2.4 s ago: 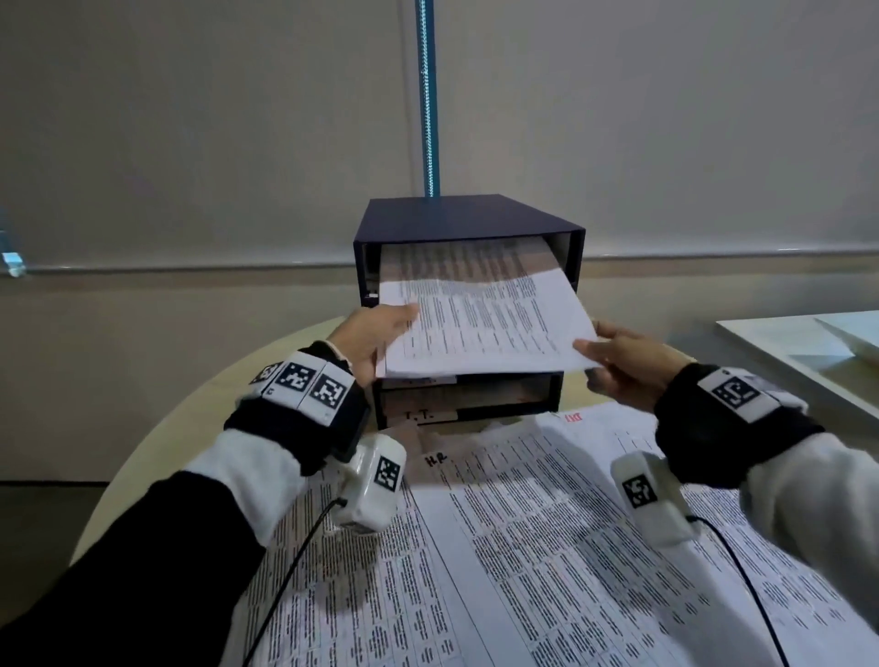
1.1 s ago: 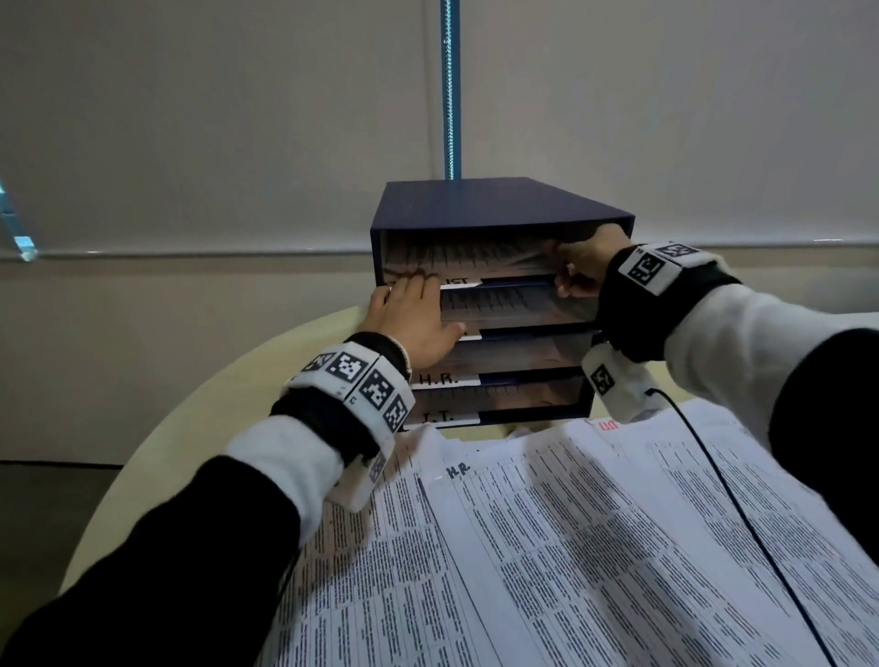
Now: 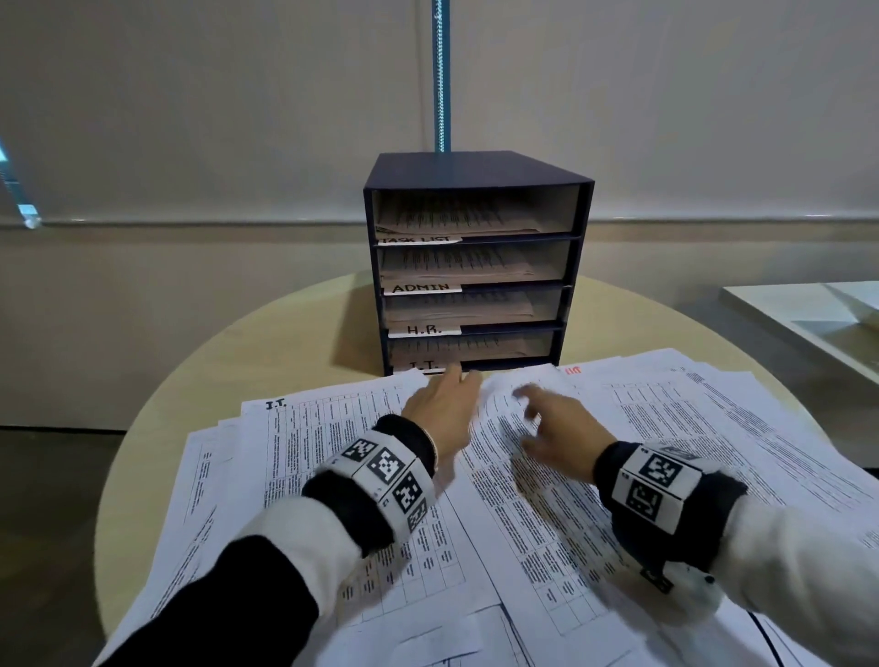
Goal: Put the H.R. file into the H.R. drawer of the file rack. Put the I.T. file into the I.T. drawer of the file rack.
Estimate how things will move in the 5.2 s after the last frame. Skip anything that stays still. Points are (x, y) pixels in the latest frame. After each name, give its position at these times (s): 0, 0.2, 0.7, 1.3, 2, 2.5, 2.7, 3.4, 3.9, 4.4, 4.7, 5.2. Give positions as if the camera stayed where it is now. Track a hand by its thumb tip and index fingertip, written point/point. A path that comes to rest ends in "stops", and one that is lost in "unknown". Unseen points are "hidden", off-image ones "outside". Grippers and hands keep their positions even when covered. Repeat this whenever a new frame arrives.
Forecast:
printed document marked H.R.: (556, 509) (555, 511) (560, 516) (556, 480) (502, 432) (484, 355) (478, 335) (461, 313) stops
printed document marked I.T.: (364, 502) (364, 502) (364, 502) (364, 502) (364, 502) (364, 502) (364, 502) (364, 502) (364, 502) (370, 508) (409, 543) (531, 542)
left hand: (461, 423)/(475, 387) (502, 433)/(497, 431) (440, 421)/(424, 430) (457, 414)/(467, 407) (415, 385)/(409, 395) (415, 372)/(407, 373) (416, 338)/(416, 344) (435, 344)/(417, 333) (360, 360)/(363, 367) (325, 481)/(302, 393) (351, 407)/(343, 410) (417, 455)/(415, 452)
right hand: (516, 435)/(509, 391) (536, 424)/(514, 380) (534, 431)/(518, 425) (525, 386)/(552, 333) (594, 403)/(594, 400) (548, 338)/(549, 347) (552, 364)/(539, 357) (525, 288)/(515, 298) (479, 344)/(488, 359) (439, 481)/(435, 456) (446, 468)/(470, 406) (587, 416)/(581, 398)

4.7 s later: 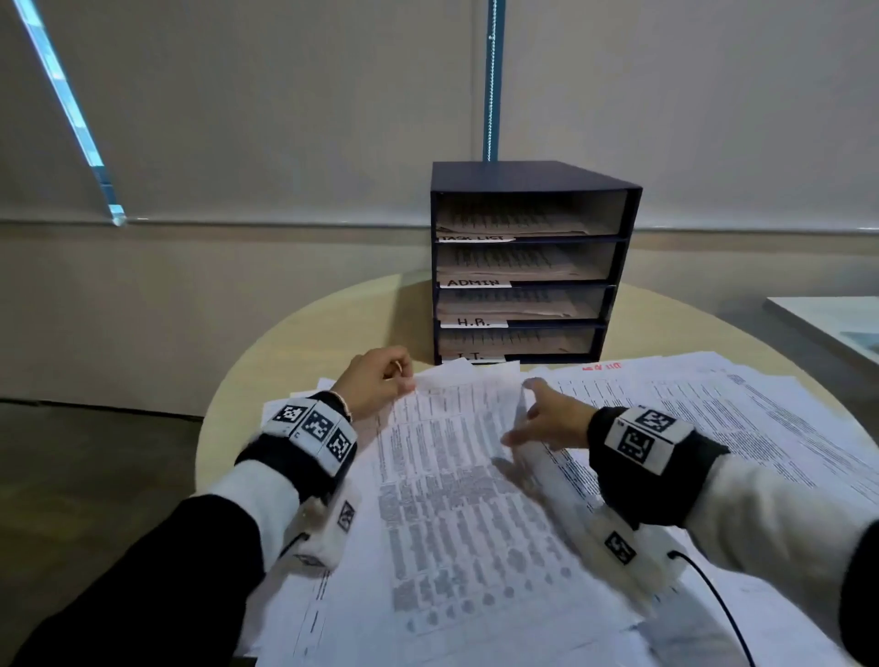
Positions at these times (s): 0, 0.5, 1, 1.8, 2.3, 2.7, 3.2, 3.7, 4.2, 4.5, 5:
printed document marked I.T.: (460, 509) (575, 516) (576, 512) (575, 316) (547, 381) (536, 432) (528, 386) (522, 353) (521, 347) (520, 343) (519, 336)
left hand: (413, 382)/(409, 382) (473, 427)/(472, 421) (479, 386)/(470, 359) (532, 266)/(478, 270) (467, 350)/(471, 347) (455, 424)/(463, 421) (458, 368)/(460, 362) (470, 355)/(449, 359) (485, 365)/(469, 357) (496, 368)/(471, 373) (457, 412)/(434, 366)
right hand: (498, 441)/(518, 390) (630, 401)/(625, 385) (629, 427)/(619, 420) (646, 279)/(638, 266) (619, 347)/(609, 334) (608, 402)/(608, 403) (596, 391)/(587, 387) (585, 356)/(576, 348) (580, 359)/(563, 351) (563, 356)/(559, 361) (563, 357)/(552, 363)

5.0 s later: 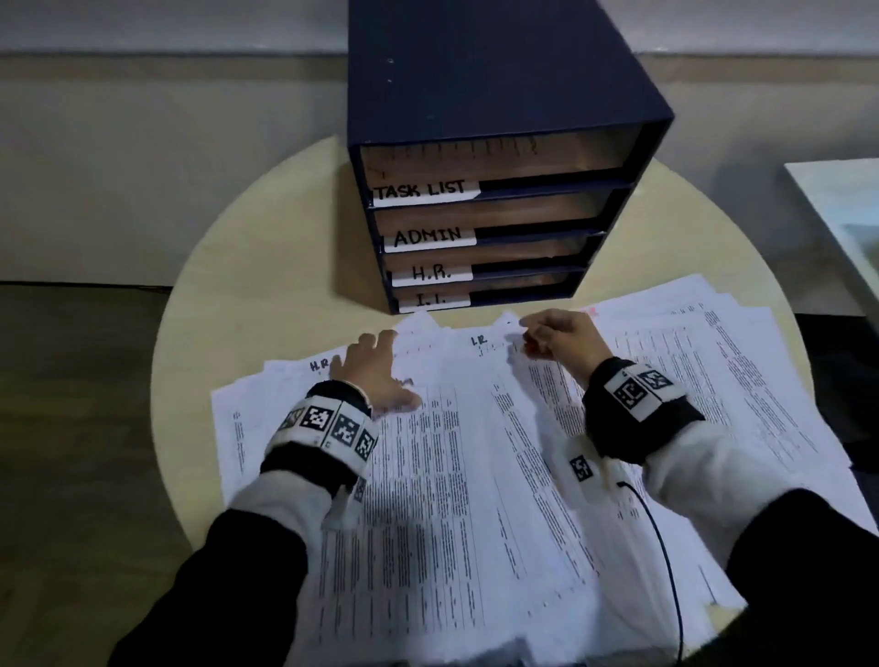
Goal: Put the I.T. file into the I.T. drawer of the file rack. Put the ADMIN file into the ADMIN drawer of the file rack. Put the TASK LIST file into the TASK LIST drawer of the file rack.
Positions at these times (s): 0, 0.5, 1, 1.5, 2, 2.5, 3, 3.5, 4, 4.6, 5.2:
printed document marked Admin: (405, 509) (405, 509) (417, 525) (433, 518) (449, 463) (506, 337) (503, 255) (478, 203) (487, 210) stops
document marked TASK LIST in black: hidden hidden hidden hidden hidden hidden hidden hidden hidden (438, 357) (463, 406)
printed sheets marked HR: hidden hidden (465, 389) (461, 375) (458, 414) (455, 459) (455, 459) (455, 459) (455, 459) (461, 507) (479, 554)
left hand: (419, 399)/(391, 331) (398, 439)/(367, 379) (395, 389)/(384, 382) (398, 393)/(383, 372) (392, 340)/(395, 343) (437, 304)/(419, 308) (421, 234)/(408, 239) (414, 274)/(421, 265) (417, 385)/(403, 322) (422, 378)/(416, 375) (416, 355)/(389, 332)
right hand: (533, 327)/(522, 326) (475, 452)/(491, 413) (517, 447)/(506, 455) (546, 435)/(533, 413) (526, 430)/(532, 445) (610, 313)/(592, 321) (584, 284)/(577, 275) (552, 228)/(551, 216) (548, 272)/(575, 246) (550, 416)/(557, 390) (556, 453)/(546, 455)

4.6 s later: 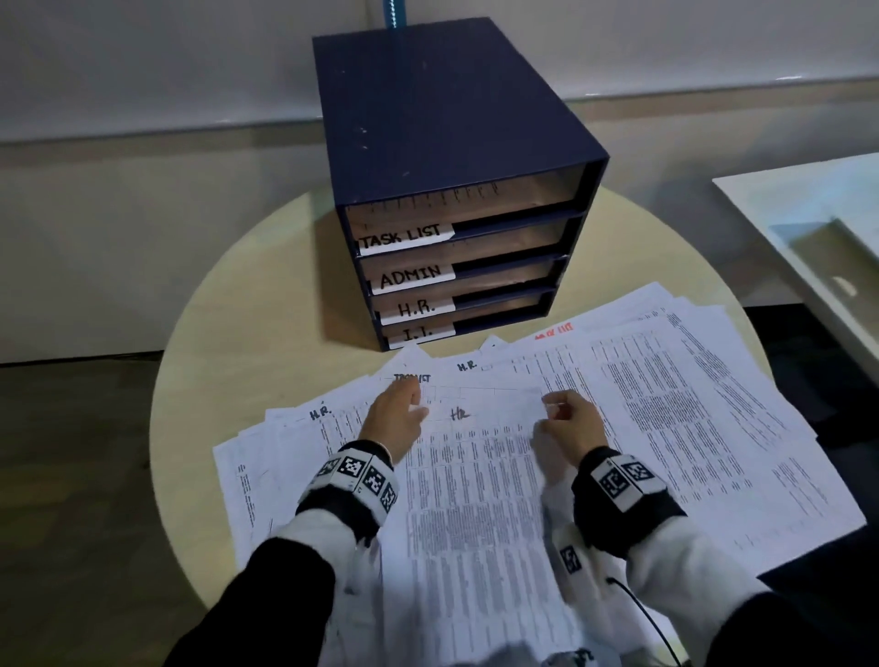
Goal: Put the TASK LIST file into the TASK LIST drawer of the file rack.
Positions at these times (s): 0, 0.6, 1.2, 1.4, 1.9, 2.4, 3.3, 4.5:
document marked TASK LIST in black: (433, 385) (460, 430) (462, 385) (462, 357) (473, 321) (469, 276) (451, 206) (455, 205)
printed sheets marked HR: (474, 523) (496, 566) (494, 536) (488, 524) (501, 537) stops
left hand: (419, 407)/(414, 405) (411, 386)/(382, 367) (410, 364)/(410, 363) (407, 310)/(413, 303) (398, 267)/(396, 281) (393, 259)/(395, 248) (418, 266)/(410, 245) (428, 303)/(406, 251)
right hand: (544, 428)/(546, 402) (554, 461)/(545, 463) (549, 442)/(547, 421) (539, 439)/(545, 412) (557, 277)/(550, 304) (538, 272)/(532, 262) (536, 208)/(529, 203) (508, 227)/(539, 220)

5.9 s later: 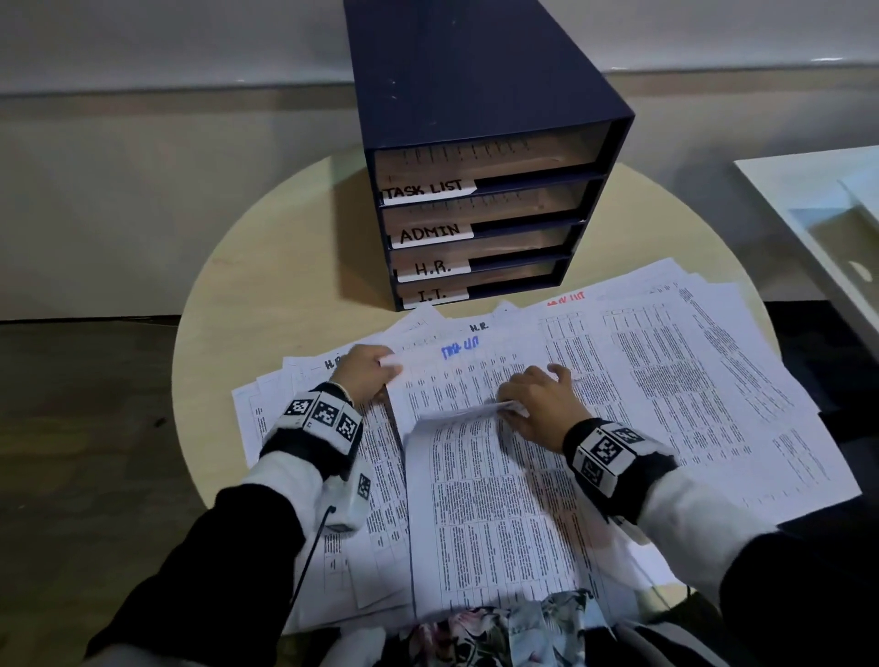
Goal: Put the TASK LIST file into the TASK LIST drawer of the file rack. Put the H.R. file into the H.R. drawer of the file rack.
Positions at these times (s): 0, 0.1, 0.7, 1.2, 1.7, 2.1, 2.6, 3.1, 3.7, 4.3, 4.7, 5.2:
document marked TASK LIST in blue: (460, 385) (467, 378) (471, 299) (487, 275) (519, 274) (485, 228) (470, 168) (483, 157) (477, 161) stops
printed sheets marked HR: (497, 506) (496, 507) (509, 493) (511, 494) (511, 494) (511, 494) (511, 494) (511, 494) (511, 494) (508, 497) (506, 500) (514, 490)
left hand: (397, 367)/(393, 362) (400, 347)/(396, 345) (413, 258)/(420, 257) (398, 222)/(398, 214) (432, 281)/(444, 274) (388, 224)/(400, 230) (407, 197)/(405, 219) (447, 199)/(426, 191) (465, 325)/(441, 267) (429, 338)/(417, 340) (395, 372)/(386, 349) (445, 375)/(443, 387)
right hand: (499, 406)/(498, 400) (495, 407)/(496, 394) (508, 380)/(507, 365) (574, 251)/(568, 261) (613, 250)/(609, 264) (577, 279)/(560, 270) (561, 170)/(568, 155) (550, 162)/(551, 159) (525, 281)/(516, 270) (509, 394)/(514, 398) (502, 401)/(501, 399) (518, 391)/(513, 384)

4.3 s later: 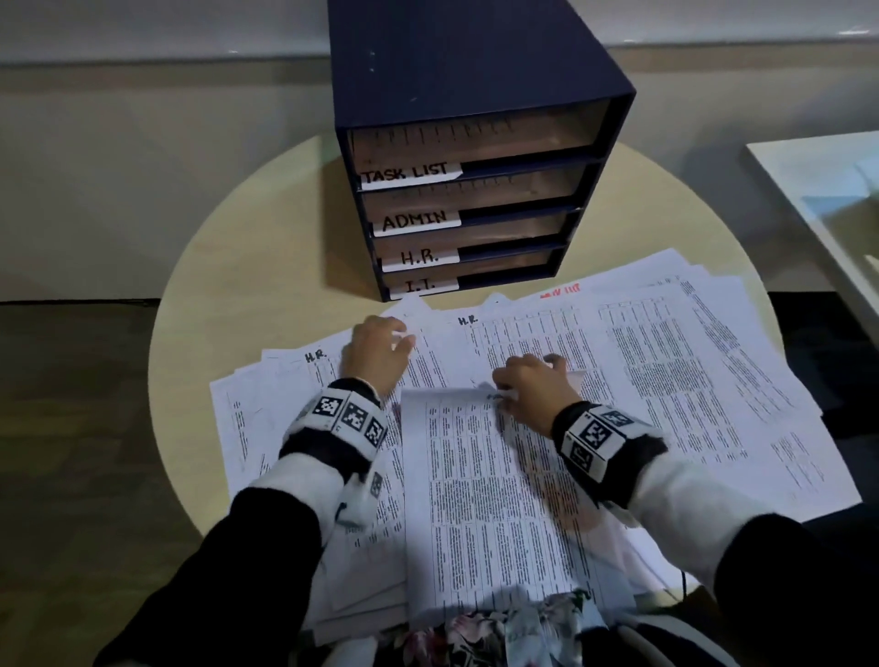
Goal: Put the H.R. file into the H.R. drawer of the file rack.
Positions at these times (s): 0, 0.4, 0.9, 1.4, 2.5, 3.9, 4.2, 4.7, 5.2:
printed sheets marked HR: (494, 495) (493, 497) (501, 488) (495, 491) (508, 483) (476, 478) (477, 483) (482, 466) (485, 474)
left hand: (414, 332)/(402, 333) (379, 367)/(370, 342) (429, 371)/(426, 384) (394, 368)/(371, 346) (426, 351)/(428, 365) (383, 335)/(391, 350) (471, 348)/(460, 362) (427, 360)/(407, 355) (419, 366)/(441, 338)
right hand: (496, 391)/(501, 396) (489, 399)/(488, 396) (505, 389)/(501, 381) (490, 425)/(477, 417) (508, 394)/(509, 393) (479, 400)/(483, 395) (488, 400)/(485, 385) (520, 374)/(519, 357) (582, 385)/(582, 367)

